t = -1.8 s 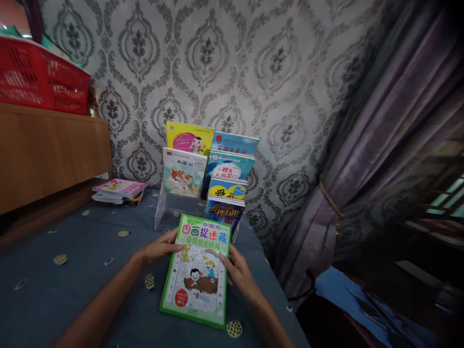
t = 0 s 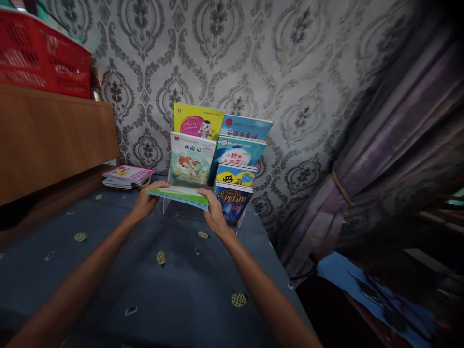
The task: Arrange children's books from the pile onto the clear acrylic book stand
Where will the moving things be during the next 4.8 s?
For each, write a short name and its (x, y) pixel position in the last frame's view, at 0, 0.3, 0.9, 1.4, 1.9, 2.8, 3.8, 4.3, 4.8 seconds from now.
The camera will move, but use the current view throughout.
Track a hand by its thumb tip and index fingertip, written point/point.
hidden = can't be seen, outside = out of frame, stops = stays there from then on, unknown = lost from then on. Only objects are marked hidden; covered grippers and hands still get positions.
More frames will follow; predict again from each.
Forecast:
green-bordered picture book: (181, 196) (182, 193) (191, 172) (191, 169) (188, 178) stops
left hand: (164, 191)/(169, 188) (164, 190)/(170, 185) (172, 169)/(175, 164) (173, 168)/(174, 167) (166, 177)/(168, 174) (141, 189)/(141, 181) (140, 186)/(139, 184) (137, 184)/(137, 186) (132, 183)/(133, 182)
right hand: (204, 203)/(195, 192) (204, 199)/(197, 189) (201, 183)/(212, 167) (203, 178)/(214, 162) (198, 189)/(207, 175) (173, 244)/(170, 229) (173, 241)/(168, 232) stops

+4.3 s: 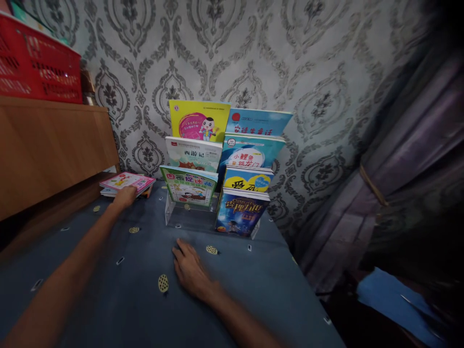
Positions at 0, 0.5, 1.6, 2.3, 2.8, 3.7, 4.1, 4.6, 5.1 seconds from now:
pink-bordered picture book: (128, 182) (127, 183) (124, 189) (122, 201) (118, 214) (122, 234) (124, 252) (140, 280) (162, 299)
left hand: (136, 193)/(137, 194) (130, 193)/(132, 190) (123, 202)/(130, 193) (118, 221)/(130, 212) (115, 233)/(127, 225) (133, 225)/(134, 216) (137, 239)/(140, 227) (156, 259)/(160, 244) (179, 271)/(183, 253)
right hand: (177, 261)/(171, 249) (177, 260)/(170, 249) (175, 260)/(171, 249) (175, 260)/(170, 249) (175, 260)/(170, 249) (175, 261)/(170, 249) (173, 259)/(168, 247) (177, 266)/(172, 254) (202, 279)/(194, 272)

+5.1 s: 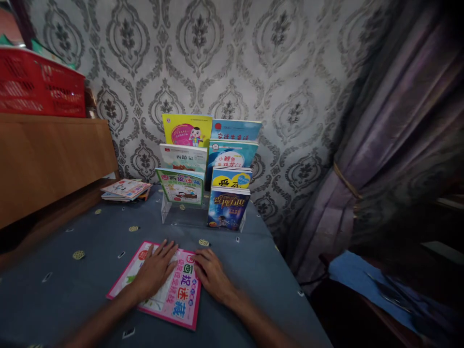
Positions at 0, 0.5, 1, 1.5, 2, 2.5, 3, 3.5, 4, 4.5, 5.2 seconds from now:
pink-bordered picture book: (160, 281) (189, 271) (191, 263) (191, 269) (206, 267) stops
left hand: (175, 261)/(179, 247) (197, 257)/(201, 243) (203, 251)/(200, 240) (183, 246)/(182, 240) (188, 250)/(188, 244) (188, 245)/(189, 242) (190, 241)/(192, 238) (189, 241)/(194, 236) stops
right hand: (195, 265)/(188, 260) (200, 277)/(195, 269) (195, 293)/(188, 282) (222, 264)/(218, 256) (232, 257)/(220, 253) (229, 257)/(221, 255) (197, 246)/(192, 235) (193, 244)/(192, 234) (195, 246)/(196, 234) (198, 245)/(200, 234) (215, 243)/(211, 236)

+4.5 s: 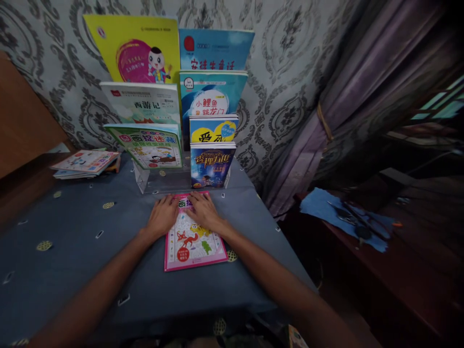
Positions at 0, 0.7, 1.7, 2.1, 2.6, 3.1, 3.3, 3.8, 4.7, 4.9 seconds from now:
left hand: (177, 206)/(180, 199) (177, 206)/(181, 198) (198, 201)/(203, 195) (202, 204)/(208, 197) (204, 208)/(209, 200) (206, 210)/(209, 202) (206, 211)/(210, 202) (209, 213)/(212, 204) (209, 215)/(213, 209) (209, 216)/(214, 209)
right hand: (185, 209)/(185, 197) (202, 204)/(197, 197) (206, 203)/(200, 196) (209, 206)/(201, 200) (210, 209)/(202, 206) (212, 212)/(203, 207) (212, 214)/(203, 210) (213, 220)/(205, 220) (219, 243)/(212, 248) (221, 255)/(215, 259)

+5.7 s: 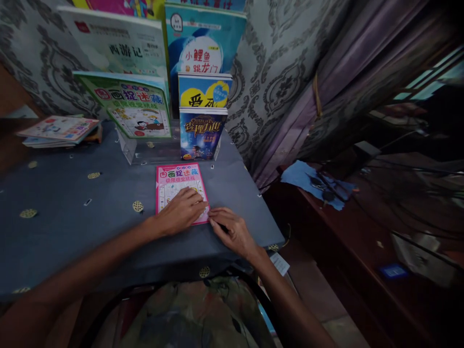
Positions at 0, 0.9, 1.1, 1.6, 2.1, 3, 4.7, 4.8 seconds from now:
pink-bordered picture book: (182, 194) (182, 194) (182, 194) (182, 194) (182, 194) (182, 194) (174, 193) (168, 197)
left hand: (205, 211)/(207, 209) (184, 239)/(196, 226) (185, 240)/(195, 225) (190, 240)/(197, 225) (184, 241)/(189, 228) (167, 242)/(173, 231) unknown
right hand: (211, 221)/(205, 225) (211, 221)/(203, 224) (208, 224)/(199, 223) (199, 241)/(193, 223) (199, 240)/(195, 222) (201, 240)/(196, 223) (204, 185)/(197, 179) (206, 181)/(199, 178)

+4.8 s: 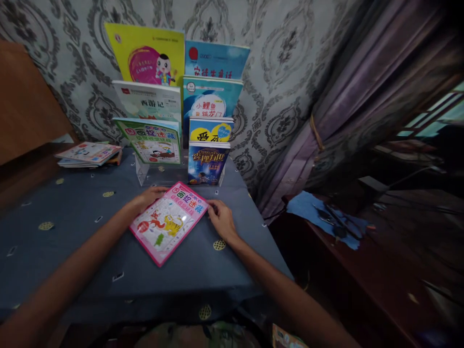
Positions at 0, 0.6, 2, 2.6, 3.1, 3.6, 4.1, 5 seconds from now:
pink-bordered picture book: (172, 219) (165, 213) (169, 211) (169, 211) (167, 210) (167, 209) (167, 213) (170, 220)
right hand: (209, 206)/(203, 202) (205, 207)/(198, 206) (207, 208)/(200, 210) (206, 212)/(201, 216) (204, 218)/(202, 219) (204, 216)/(202, 220) (204, 216)/(201, 219) (201, 196)/(198, 198)

